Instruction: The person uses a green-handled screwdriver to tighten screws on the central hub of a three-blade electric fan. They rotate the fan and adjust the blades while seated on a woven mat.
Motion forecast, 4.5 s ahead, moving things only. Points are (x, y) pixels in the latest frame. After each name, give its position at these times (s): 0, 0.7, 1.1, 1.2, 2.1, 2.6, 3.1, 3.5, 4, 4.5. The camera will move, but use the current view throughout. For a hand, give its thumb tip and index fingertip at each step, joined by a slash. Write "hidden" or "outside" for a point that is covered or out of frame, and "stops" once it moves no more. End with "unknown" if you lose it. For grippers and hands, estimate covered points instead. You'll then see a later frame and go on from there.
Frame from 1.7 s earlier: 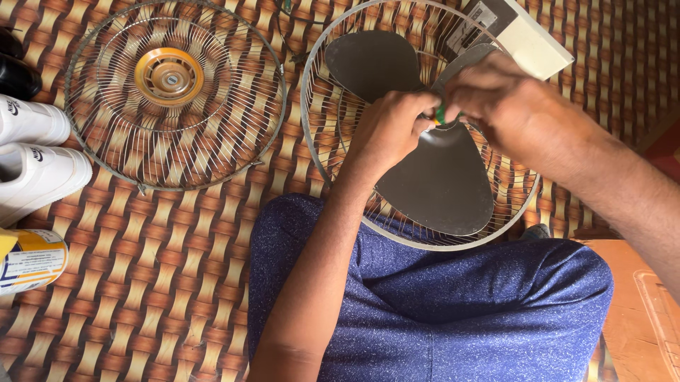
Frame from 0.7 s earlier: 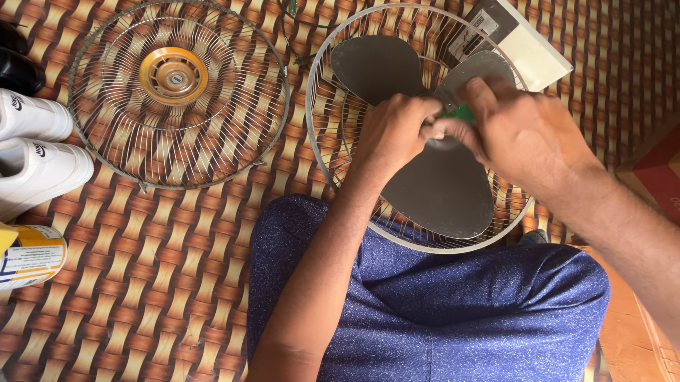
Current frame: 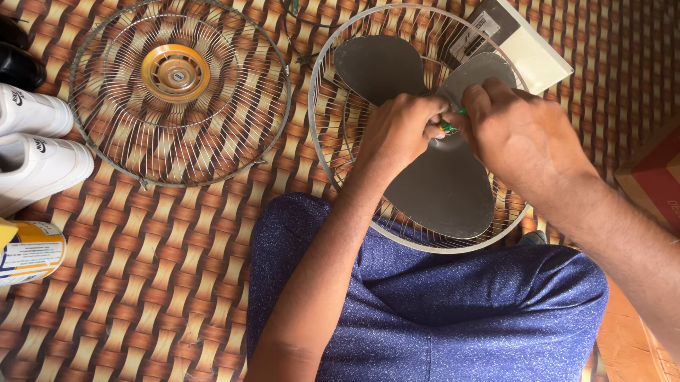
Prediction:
green-handled screwdriver: (447, 125) (446, 127) (451, 130) (449, 128) (438, 137) (457, 121) (445, 129) (456, 127) (446, 138) (440, 95)
left hand: (442, 126)/(442, 118) (444, 132)/(441, 116) (410, 149)/(405, 144) (399, 158)/(392, 144) (419, 147)/(416, 141) (440, 133)/(435, 124) (441, 134)/(443, 118) (443, 136)/(445, 117) (433, 130)/(437, 126) (421, 114)/(425, 109)
right hand: (456, 124)/(472, 100) (454, 125)/(466, 105) (469, 144)/(460, 114) (465, 140)/(467, 108) (477, 157)/(445, 131) (457, 132)/(485, 108) (485, 143)/(468, 124) (464, 131)/(477, 112) (459, 151)/(470, 114) (462, 134)/(459, 131)

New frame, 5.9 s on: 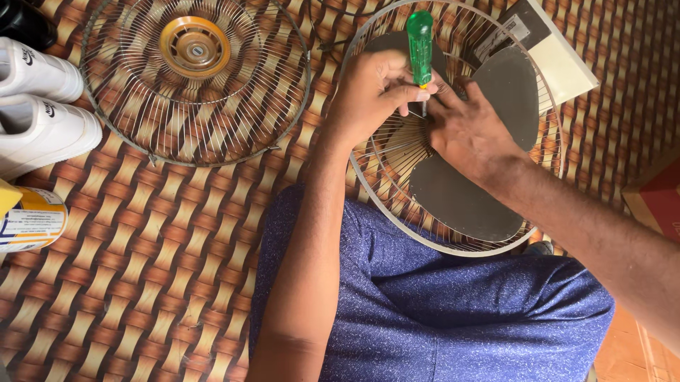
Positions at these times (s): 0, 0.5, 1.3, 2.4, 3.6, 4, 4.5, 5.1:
green-handled screwdriver: (422, 62) (420, 60) (417, 65) (415, 61) (412, 64) (412, 63) (443, 85) (438, 102)
three-blade table fan: (452, 115) (452, 114) (453, 116) (455, 116) (459, 119) (462, 121) (493, 132) (493, 132)
small metal screw: hidden hidden hidden hidden hidden hidden (491, 173) (502, 197)
left hand: (425, 89)/(431, 80) (423, 89)/(426, 77) (423, 90)/(426, 81) (424, 91)/(426, 80) (424, 92)/(425, 79) (424, 92)/(428, 79) (458, 120)/(465, 108) (468, 131)/(470, 120)
right hand: (457, 164)/(445, 151) (460, 150)/(458, 140) (467, 142)/(458, 130) (461, 141)/(457, 128) (471, 146)/(454, 128) (472, 136)/(459, 129) (488, 180)/(493, 168) (499, 204)/(505, 194)

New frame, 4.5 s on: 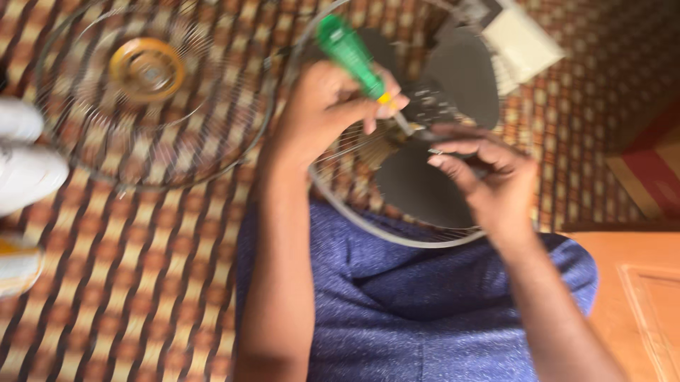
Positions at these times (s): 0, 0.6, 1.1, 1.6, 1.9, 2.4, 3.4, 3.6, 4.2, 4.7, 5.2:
green-handled screwdriver: (365, 74) (360, 92) (346, 77) (333, 71) (325, 66) (322, 62) (339, 65) (378, 61) (473, 141) (473, 129) (481, 147)
small metal screw: (435, 152) (453, 173) hidden hidden hidden hidden (433, 142) (481, 157) (490, 161) (488, 161) (489, 175)
left hand: (387, 105)/(391, 93) (397, 115)/(395, 104) (387, 98)/(384, 88) (370, 89)/(368, 77) (362, 87)/(359, 73) (356, 83)/(355, 71) (372, 89)/(373, 77) (407, 95)/(412, 86) (482, 168)/(478, 155) (488, 156)/(486, 150) (487, 169)/(485, 158)
right hand: (433, 158)/(435, 146) (452, 180)/(455, 170) (404, 152)/(404, 146) (388, 144)/(386, 147) (389, 139)/(388, 142) (388, 134)/(389, 134) (438, 149)/(437, 139) (485, 166)/(488, 161) (489, 171)/(493, 166) (487, 174)/(492, 169) (493, 179)/(497, 178)

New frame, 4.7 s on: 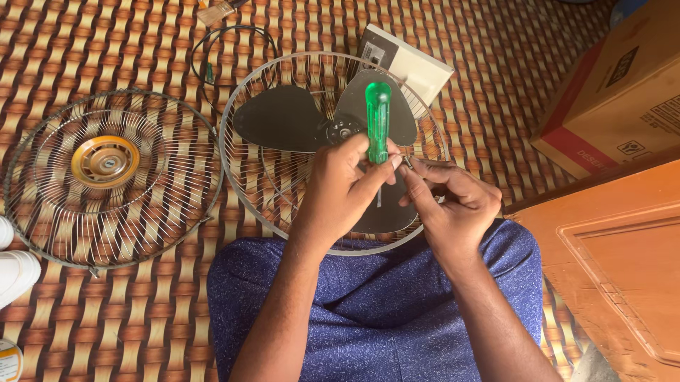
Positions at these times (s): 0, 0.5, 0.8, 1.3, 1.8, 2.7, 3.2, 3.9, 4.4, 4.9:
green-handled screwdriver: (378, 138) (388, 152) (388, 159) (389, 165) (397, 163) (388, 163) (391, 166) (391, 163) (375, 152) (366, 138)
small metal screw: (407, 161) (405, 174) (409, 175) (416, 183) (424, 181) (421, 188) (422, 191) (435, 198) hidden hidden
left hand: (396, 158)/(396, 153) (398, 169)/(396, 160) (403, 174)/(405, 164) (409, 183)/(412, 174) (416, 186)/(419, 177) (414, 190)/(418, 185) (415, 194)/(416, 189) (415, 193)/(419, 183) (405, 172)/(405, 164) (402, 161)/(400, 149)
right hand: (409, 173)/(413, 168) (412, 177)/(416, 175) (416, 180)/(422, 162) (417, 189)/(422, 183) (431, 185)/(429, 176) (432, 200)/(426, 182) (436, 201)/(426, 185) (446, 205)/(441, 197) (451, 167)/(453, 170) (432, 161)/(436, 163)

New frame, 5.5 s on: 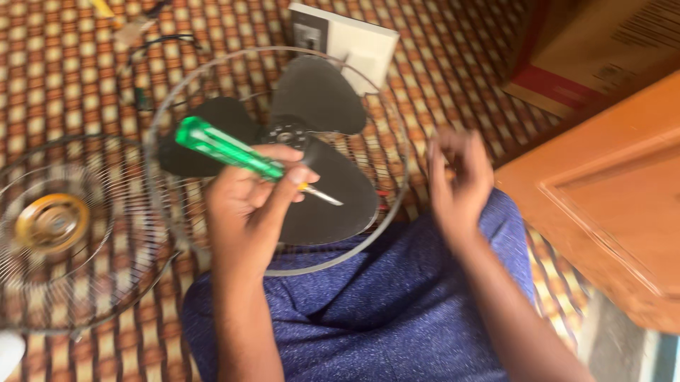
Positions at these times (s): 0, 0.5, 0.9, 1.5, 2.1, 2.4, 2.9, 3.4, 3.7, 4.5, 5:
green-handled screwdriver: (253, 161) (319, 185) (330, 185) (399, 86) (345, 116) (347, 115) (374, 97) (357, 112) (351, 119) (428, 126) (401, 142)
three-blade table fan: (285, 140) (285, 140) (285, 140) (274, 155) (277, 159) (279, 156) (280, 149) (282, 151) (280, 154) (282, 155) (281, 148)
left hand: (299, 170)/(293, 154) (333, 222)/(320, 201) (323, 212)/(305, 179) (261, 178)/(243, 157) (223, 173)/(179, 150) (214, 170)/(171, 152) (177, 167)/(144, 168) (258, 206)/(228, 185) (261, 214)/(246, 199) (136, 179)/(130, 175) (148, 177)/(139, 161)
right hand: (430, 149)/(434, 143) (337, 221)/(347, 173) (335, 189)/(339, 171) (399, 78)/(411, 77) (347, 116)/(356, 106) (355, 115)/(360, 107) (380, 101)/(387, 95) (359, 115)/(369, 103) (348, 120)/(362, 110) (425, 91)/(408, 103) (388, 154)/(395, 150)

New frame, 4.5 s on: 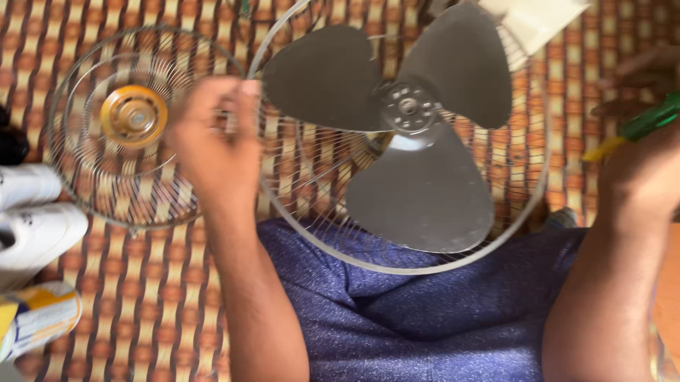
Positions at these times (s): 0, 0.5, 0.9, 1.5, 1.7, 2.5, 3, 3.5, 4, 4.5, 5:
green-handled screwdriver: (635, 129) (547, 129) (536, 96) (504, 15) (496, 0) (567, 165) (490, 208) (528, 183) (570, 153) (624, 83) (642, 73)
three-blade table fan: (409, 108) (401, 92) (404, 95) (417, 93) (430, 92) (427, 80) (436, 80) (440, 67) (450, 61) (485, 19) (489, 19)
left hand: (255, 94)/(251, 88) (255, 87)/(250, 67) (274, 123)/(262, 99) (366, 219)/(328, 200) (416, 250)/(364, 215) (350, 182)/(304, 157) (326, 87)/(315, 56) (316, 122)/(305, 73) (352, 136)/(316, 99) (429, 126)/(391, 95) (441, 142)/(408, 104)
right hand: (665, 79)/(616, 88) (524, 139)/(534, 136) (523, 111)/(534, 106) (502, 32)/(507, 28) (494, 11)/(501, 5) (533, 156)/(586, 130) (469, 200)/(528, 174) (510, 178)/(535, 153) (548, 148)/(562, 134) (597, 79)/(608, 76) (619, 69)/(636, 57)

